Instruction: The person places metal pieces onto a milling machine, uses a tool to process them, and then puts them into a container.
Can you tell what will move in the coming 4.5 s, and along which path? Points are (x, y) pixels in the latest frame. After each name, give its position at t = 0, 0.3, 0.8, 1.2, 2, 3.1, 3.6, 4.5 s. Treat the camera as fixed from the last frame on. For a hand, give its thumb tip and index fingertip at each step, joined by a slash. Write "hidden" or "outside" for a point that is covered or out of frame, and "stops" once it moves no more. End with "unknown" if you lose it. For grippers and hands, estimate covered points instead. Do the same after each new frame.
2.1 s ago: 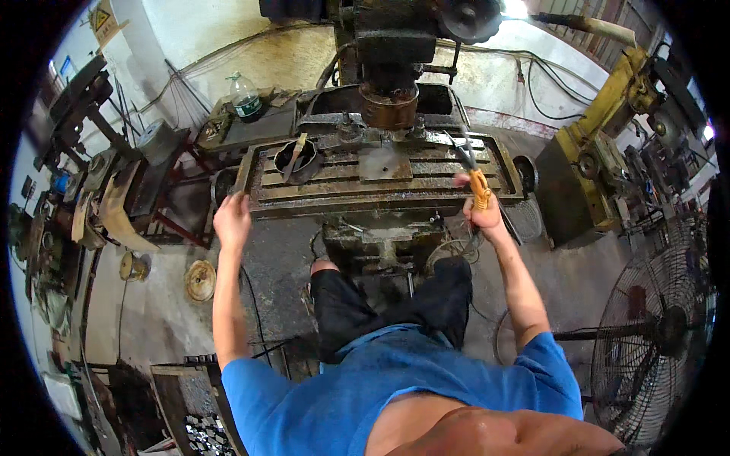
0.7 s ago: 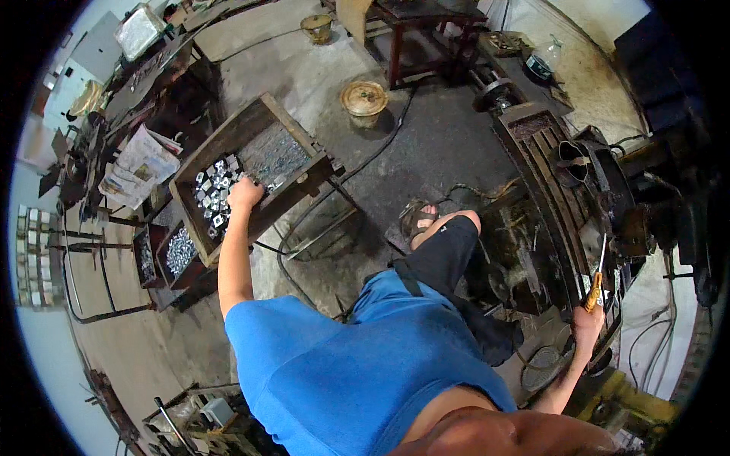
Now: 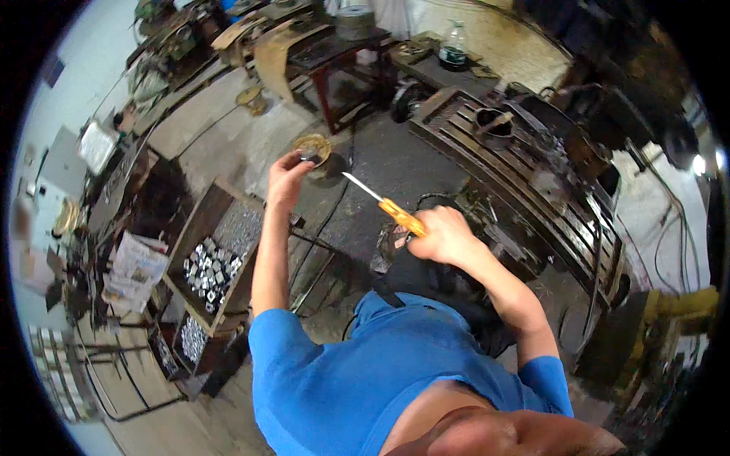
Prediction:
yellow air blow gun: (400, 215) (417, 208) (438, 228) (570, 230) (562, 250) (559, 261) stops
square metal nut: (309, 156) (352, 158) (383, 173) (473, 164) (542, 177) (551, 169) (548, 171) hidden
left hand: (307, 165)/(304, 154) (367, 166)/(356, 157) (380, 159)/(380, 165) (481, 157)/(472, 157) (540, 185)/(540, 175) (550, 178)/(544, 169) (550, 180)/(541, 169) (483, 136)/(485, 121)
right hand: (422, 243)/(430, 234) (433, 237)/(439, 229) (458, 256)/(459, 247) (562, 252)/(564, 252) (555, 261)/(557, 262) unknown

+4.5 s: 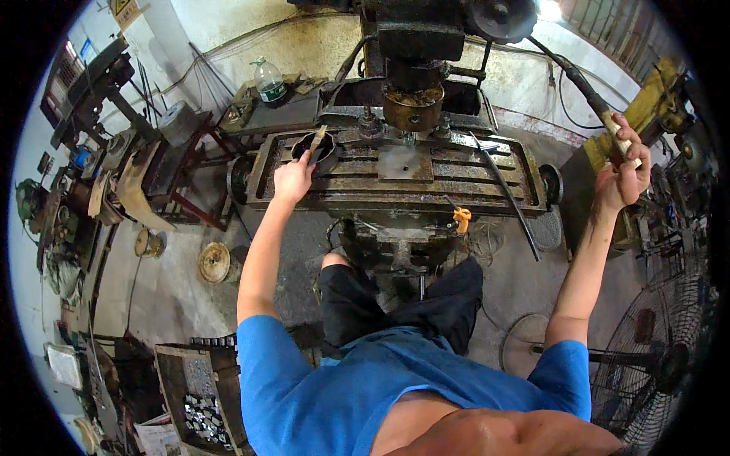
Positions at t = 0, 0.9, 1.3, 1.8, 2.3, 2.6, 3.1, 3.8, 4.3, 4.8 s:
yellow air blow gun: (462, 218) (462, 218) (462, 218) (462, 218) (462, 218) (462, 218) (462, 218) (462, 218) (460, 218) (455, 195)
small oil brush: (314, 146) (387, 140) (402, 152) (400, 149) (402, 150) (402, 147) (402, 143) (332, 139) (313, 143) (313, 147)
machine feed lever with pale grip: (593, 98) (592, 118) (584, 120) (574, 124) (584, 123) (593, 114) (613, 91) (638, 47) (638, 47) hidden
left hand: (313, 166)/(306, 151) (386, 145)/(385, 140) (385, 158)/(387, 155) (382, 158)/(385, 154) (387, 155)/(387, 155) (388, 155)/(388, 153) (389, 151)/(389, 149) (320, 155)/(319, 150) (300, 161)/(296, 155) (208, 261)/(205, 254)
right hand: (623, 163)/(628, 156) (610, 176)/(614, 172) (602, 181)/(603, 179) (591, 179)/(589, 181) (600, 176)/(599, 179) (612, 168)/(611, 167) (656, 116)/(640, 113) (565, 192)/(565, 173) (454, 236)/(452, 232) (465, 224)/(467, 207)

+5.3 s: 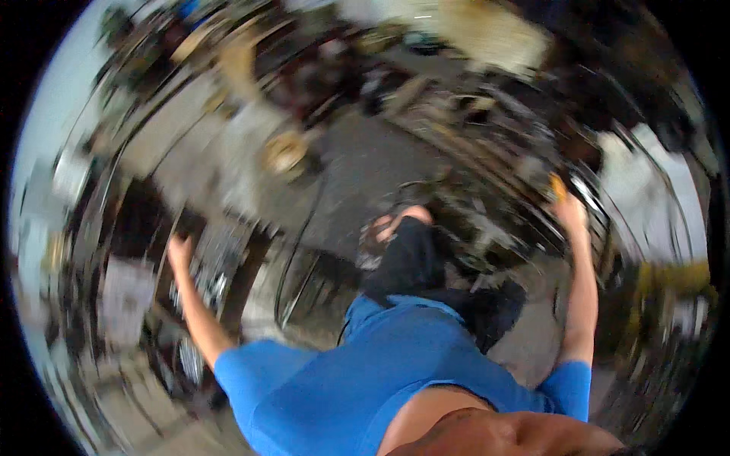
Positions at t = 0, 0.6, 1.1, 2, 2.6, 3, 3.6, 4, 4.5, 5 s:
yellow air blow gun: (558, 187) (538, 209) (531, 215) (436, 232) (375, 224) (528, 201) (589, 219) (546, 244) (555, 246) (555, 246)
square metal nut: hidden hidden hidden (200, 230) (315, 187) (377, 158) (533, 158) (526, 162) (541, 154) (538, 150)
left hand: (191, 236)/(187, 234) (209, 277)/(206, 269) (202, 263)/(195, 260) (198, 230)/(197, 232) (304, 180)/(312, 177) (372, 148)/(381, 151) (533, 159)/(529, 158) (523, 166)/(527, 159) (538, 160)/(538, 151) (538, 158)/(533, 147)
right hand: (554, 204)/(561, 206) (544, 236)/(549, 233) (537, 241)/(540, 234) (458, 257)/(452, 235) (398, 253)/(401, 240) (517, 234)/(522, 229) (571, 239)/(567, 237) (541, 254)/(542, 254) (572, 280)/(575, 268) unknown

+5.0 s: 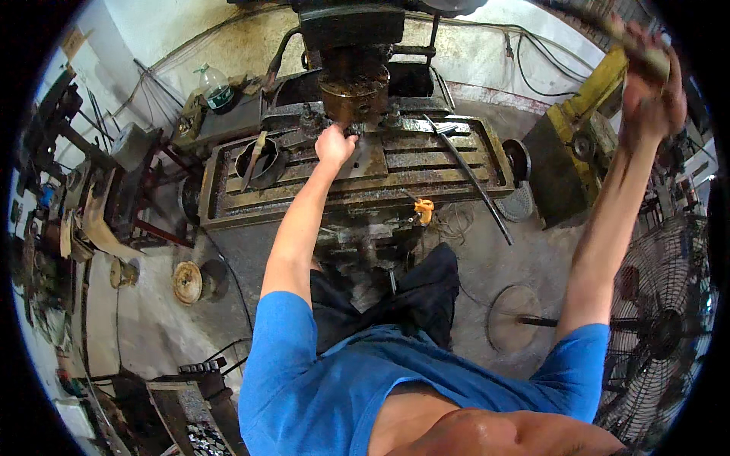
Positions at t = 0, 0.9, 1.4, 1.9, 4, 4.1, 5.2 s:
small oil brush: (254, 158) (254, 158) (254, 166) (235, 182) (261, 150) (261, 150) (260, 156)
machine feed lever with pale grip: (605, 25) (574, 87) (569, 73) (565, 72) (543, 94) (542, 95) (585, 57)
left hand: (356, 138)/(346, 131) (260, 163)/(246, 145) (243, 175)/(244, 170) (217, 196)/(219, 188) (262, 174)/(256, 165) (260, 175)/(252, 166) (215, 400)/(209, 400)
right hand: (669, 100)/(649, 51) (605, 156)/(602, 132) (609, 146)/(610, 121) (609, 147)/(608, 118) (574, 171)/(569, 157) (573, 170)/(567, 156) (606, 91)/(606, 78)

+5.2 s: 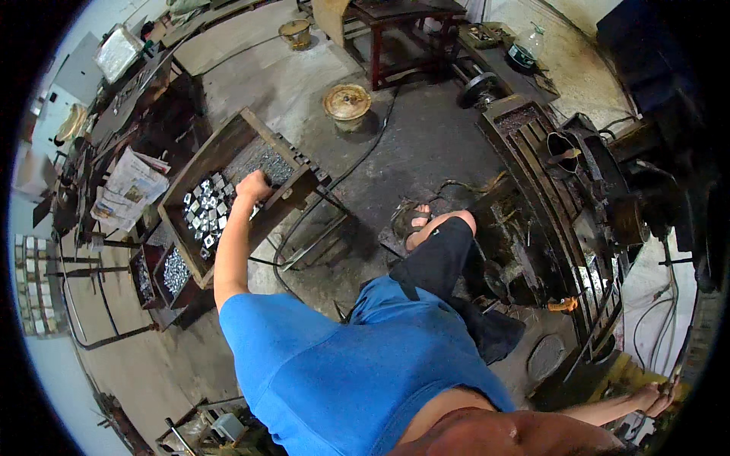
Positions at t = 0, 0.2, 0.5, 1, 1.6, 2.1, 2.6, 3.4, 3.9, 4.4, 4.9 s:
yellow air blow gun: (563, 304) (563, 304) (563, 304) (563, 304) (596, 310) (594, 262) (481, 234) (592, 276) (582, 299) (565, 305) (565, 305)
square metal nut: hidden hidden hidden hidden (280, 94) (403, 124) (429, 163) (568, 212) (583, 227) (596, 225) (593, 216)
left hand: (271, 190)/(265, 183) (268, 189)/(262, 182) (254, 189)/(247, 179) (243, 184)/(239, 175) (271, 88)/(282, 88) (384, 114)/(390, 112) (430, 160)/(426, 159) (566, 220)/(564, 211) (579, 232)/(582, 224) (591, 230)/(596, 225) (590, 224)/(591, 212)

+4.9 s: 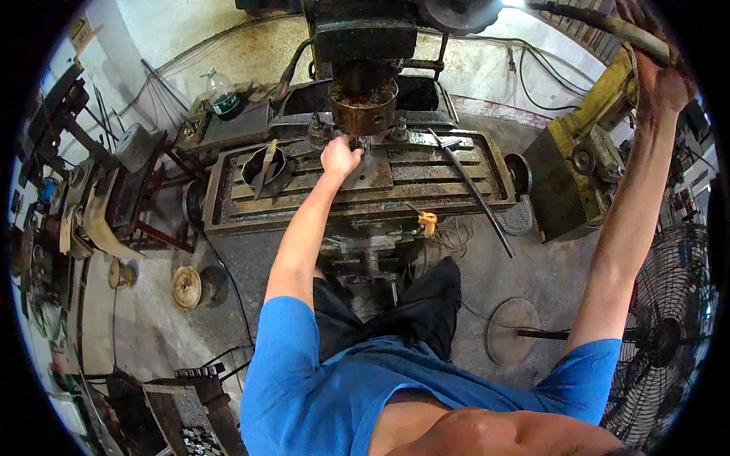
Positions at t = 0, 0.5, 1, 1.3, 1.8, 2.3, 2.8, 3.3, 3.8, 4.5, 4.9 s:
machine feed lever with pale grip: (605, 22) (575, 75) (568, 97) (578, 89) (573, 98) (558, 100) (556, 129) (549, 126) (556, 120) (585, 112) (612, 76)
left hand: (360, 150)/(350, 143) (360, 151)/(347, 148) (360, 151)/(346, 149) (360, 150)/(350, 145) (358, 151)/(348, 147) (350, 152)/(342, 142) (166, 349)/(161, 343) (206, 409)/(199, 406) (204, 416)/(206, 417) (198, 403)/(202, 408) (165, 406)/(170, 406)

